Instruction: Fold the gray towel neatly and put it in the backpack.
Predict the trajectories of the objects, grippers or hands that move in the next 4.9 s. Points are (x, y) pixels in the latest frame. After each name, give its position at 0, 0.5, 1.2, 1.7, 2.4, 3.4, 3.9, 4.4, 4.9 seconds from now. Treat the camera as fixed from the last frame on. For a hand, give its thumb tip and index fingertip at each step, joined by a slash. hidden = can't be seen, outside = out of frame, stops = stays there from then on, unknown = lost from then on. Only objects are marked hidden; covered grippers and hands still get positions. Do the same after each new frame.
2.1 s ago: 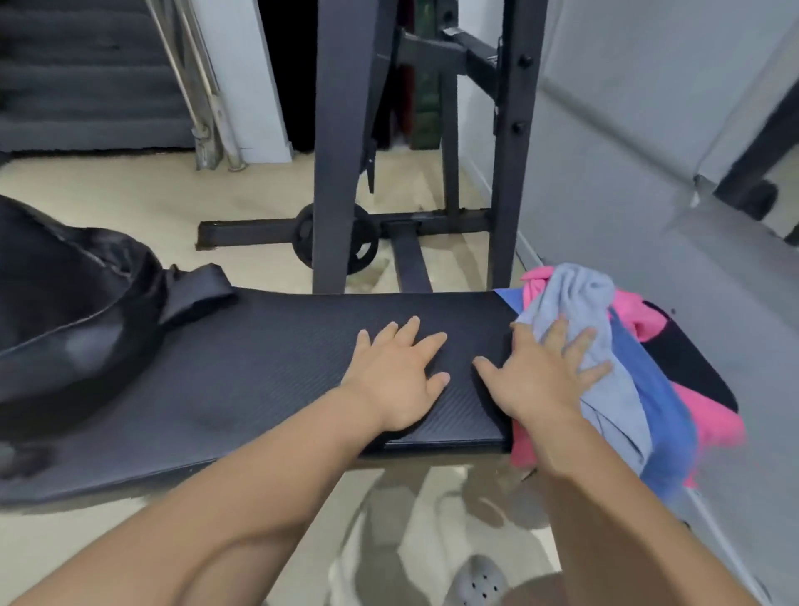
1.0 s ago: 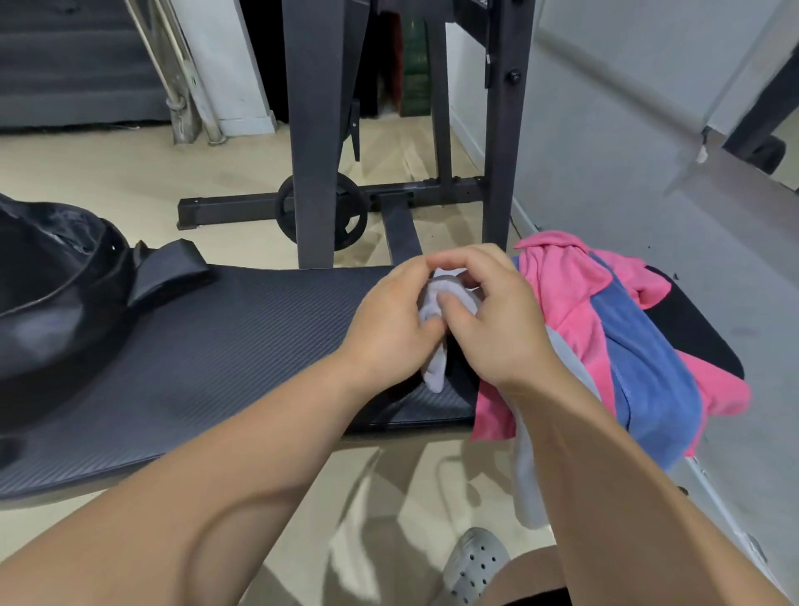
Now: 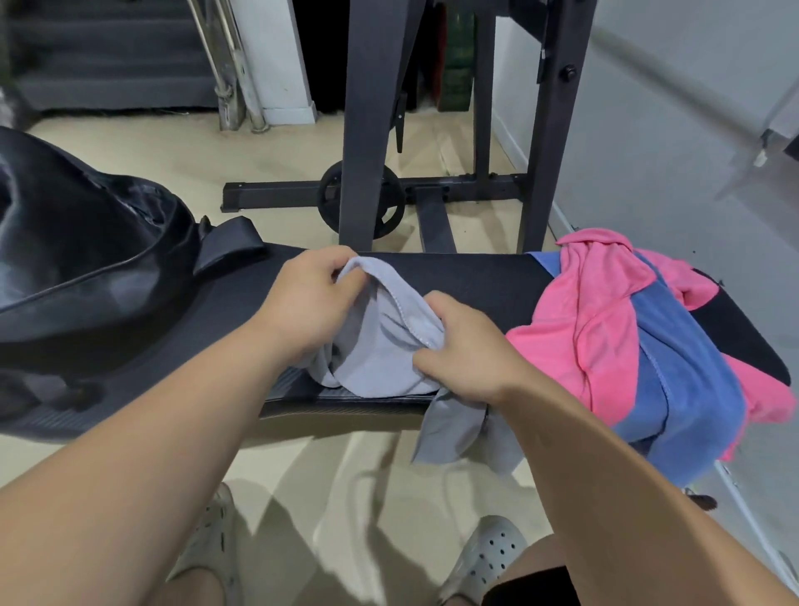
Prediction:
gray towel: (395, 350) (370, 374) (307, 467) (351, 394) (392, 340) (365, 332) (394, 327) (382, 330) (406, 321)
left hand: (358, 264)/(363, 285) (318, 279)/(300, 305) (205, 462)/(181, 476) (212, 301)/(194, 335) (281, 233)/(272, 255) (501, 421)/(504, 396) (553, 377)/(547, 392) (499, 363)/(484, 376) (218, 342)/(181, 346)
right hand: (422, 353)/(429, 334) (448, 349)/(446, 343) (491, 423)/(476, 423) (525, 331)/(525, 344) (489, 236)/(498, 243) (511, 306)/(519, 309) (546, 266)/(548, 249) (468, 295)/(478, 262) (303, 304)/(312, 275)

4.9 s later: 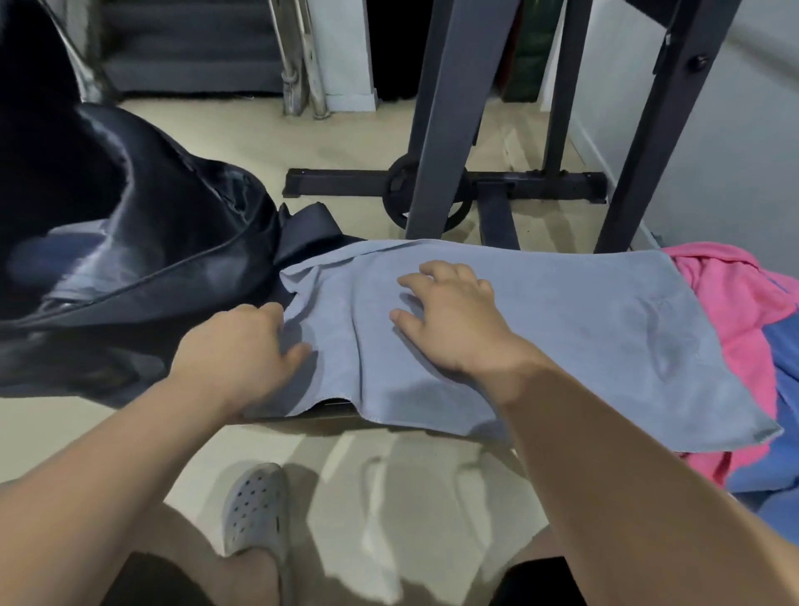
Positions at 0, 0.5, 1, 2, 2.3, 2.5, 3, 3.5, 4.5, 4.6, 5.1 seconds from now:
gray towel: (512, 337) (472, 327) (480, 321) (531, 341) (544, 322) (549, 328) (565, 345) (562, 346) (449, 347) (436, 346) (436, 344)
left hand: (306, 338)/(271, 338) (303, 338)/(291, 336) (308, 316)/(304, 301) (489, 388)/(505, 376) (560, 388)/(568, 377) (597, 379)/(573, 372) (447, 347)/(413, 345) (444, 394)/(404, 394) (392, 341)/(369, 288) (379, 344)/(359, 288) (479, 460)/(449, 419)
right hand: (394, 306)/(400, 276) (308, 283)/(321, 300) (332, 244)/(345, 247) (522, 240)/(507, 253) (561, 220)/(551, 221) (553, 249)/(559, 242) (470, 307)/(474, 272) (445, 381)/(444, 288) (435, 326)/(446, 286) (434, 325)/(444, 287) (453, 307)/(466, 281)

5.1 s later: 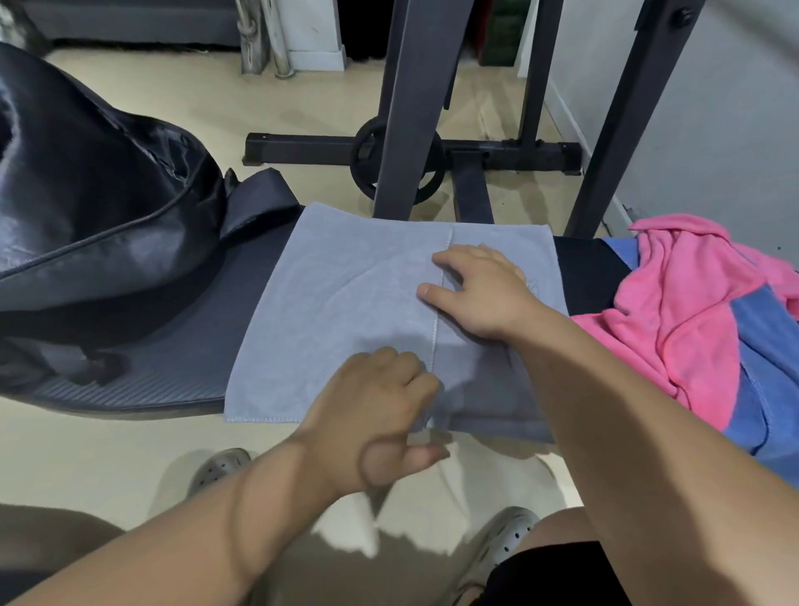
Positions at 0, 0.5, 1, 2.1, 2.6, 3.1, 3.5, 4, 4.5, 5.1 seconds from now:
gray towel: (399, 325) (399, 323) (447, 321) (459, 324) (434, 338) (434, 334) (427, 336) (427, 332) (427, 329) (443, 280)
left hand: (443, 447)/(412, 405) (398, 391)/(397, 386) (534, 389)/(535, 389) (494, 350)/(458, 291) (381, 281)/(368, 270) (338, 238)/(341, 236) (357, 233)/(340, 218) (349, 229)/(351, 229) (327, 221)/(337, 227) (337, 217)/(347, 214)
right hand: (419, 284)/(434, 255) (402, 266)/(417, 255) (517, 243)/(521, 256) (518, 281)/(543, 250) (499, 259)/(505, 230) (529, 228)/(528, 241) (532, 248)/(521, 201) (515, 257)/(510, 248) (537, 230)/(517, 231) (548, 237)/(537, 230)

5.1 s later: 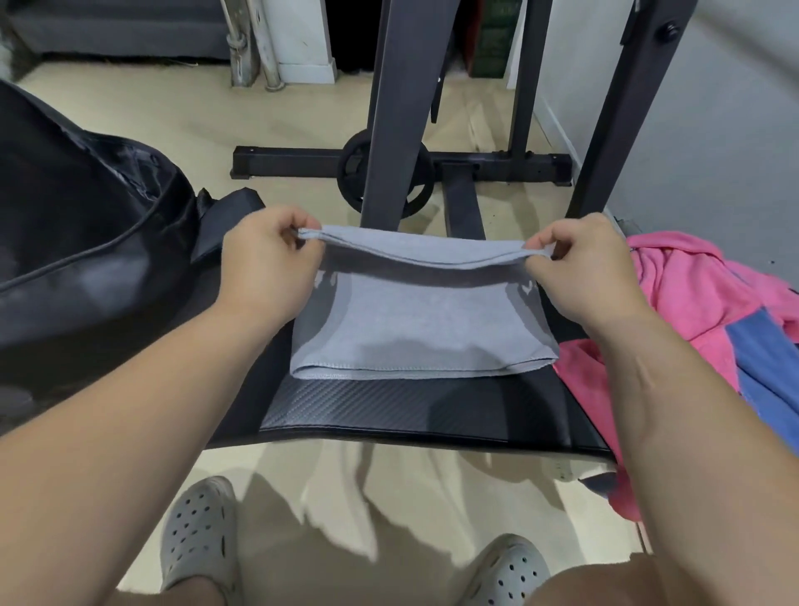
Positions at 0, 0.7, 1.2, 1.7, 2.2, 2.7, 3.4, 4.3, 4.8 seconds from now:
gray towel: (424, 306) (422, 323) (420, 321) (418, 324) (426, 324) (362, 318) (421, 328) (406, 331) (402, 383)
left hand: (312, 241)/(322, 238) (301, 360)/(312, 365) (394, 313)/(372, 267) (345, 305)/(295, 285) (330, 316)/(313, 320) (287, 215)/(287, 182) (382, 296)/(399, 281) (470, 382)/(410, 280) (383, 373)/(338, 339)
right hand: (533, 259)/(522, 253) (536, 369)/(537, 371) (421, 304)/(438, 259) (444, 296)/(486, 254) (393, 322)/(430, 271) (440, 241)/(426, 243) (453, 310)/(477, 313) (441, 300)/(438, 266) (438, 344)/(492, 345)

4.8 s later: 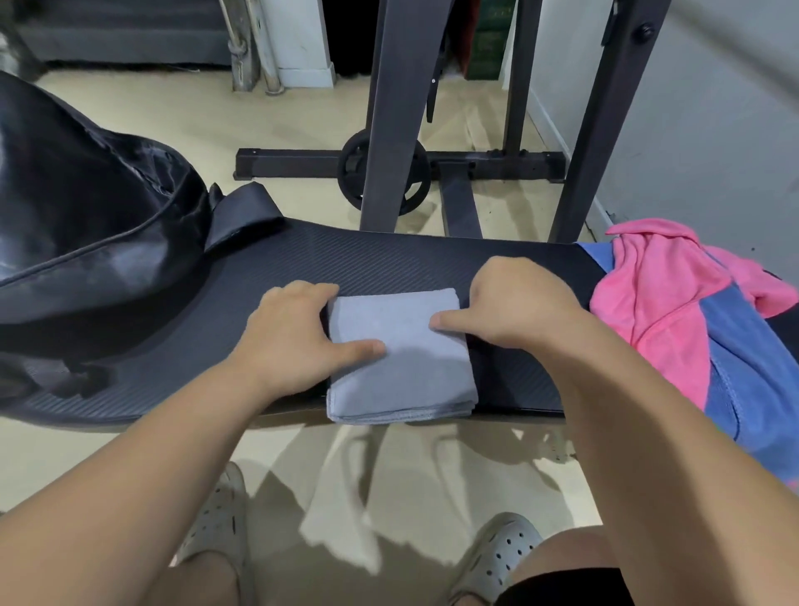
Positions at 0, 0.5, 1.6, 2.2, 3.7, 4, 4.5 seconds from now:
gray towel: (402, 355) (402, 349) (391, 328) (404, 344) outside outside outside
black backpack: (94, 219) (94, 219) (94, 219) (94, 219) (45, 207) (19, 220) (62, 216)
left hand: (384, 345)/(343, 317) (375, 350)/(370, 292) (421, 390)/(378, 303) (399, 334)/(374, 314) outside outside outside
right hand: (434, 319)/(484, 319) (447, 350)/(437, 306) (409, 309)/(402, 271) (421, 347)/(435, 318) outside (31, 172)/(2, 179) outside

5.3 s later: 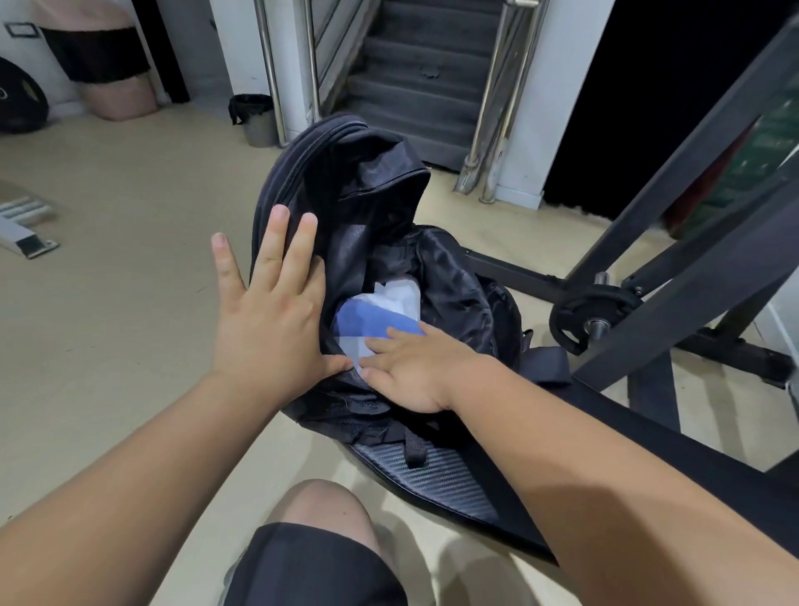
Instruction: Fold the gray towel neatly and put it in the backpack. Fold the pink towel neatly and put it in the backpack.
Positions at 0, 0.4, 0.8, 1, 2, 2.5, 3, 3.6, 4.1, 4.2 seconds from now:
gray towel: (368, 354) (372, 354) (450, 398) (450, 398) hidden hidden hidden hidden hidden hidden
pink towel: hidden hidden hidden hidden outside outside (701, 513) (696, 518) (693, 538) (697, 544)
black backpack: (381, 287) (381, 285) (358, 282) stops
left hand: (344, 362)/(302, 266) (351, 365)/(309, 265) (423, 355)/(408, 273) (524, 391)/(529, 329) outside/(728, 569) outside/(726, 574) (541, 497)/(563, 487) (629, 533)/(621, 474) (596, 524)/(602, 523) (616, 553)/(607, 542)
right hand: (364, 367)/(356, 360) (368, 373)/(378, 356) (441, 353)/(434, 323) (590, 390)/(575, 353) (783, 554)/(759, 510) outside (790, 580)/(774, 525) (745, 559)/(753, 595) outside outside

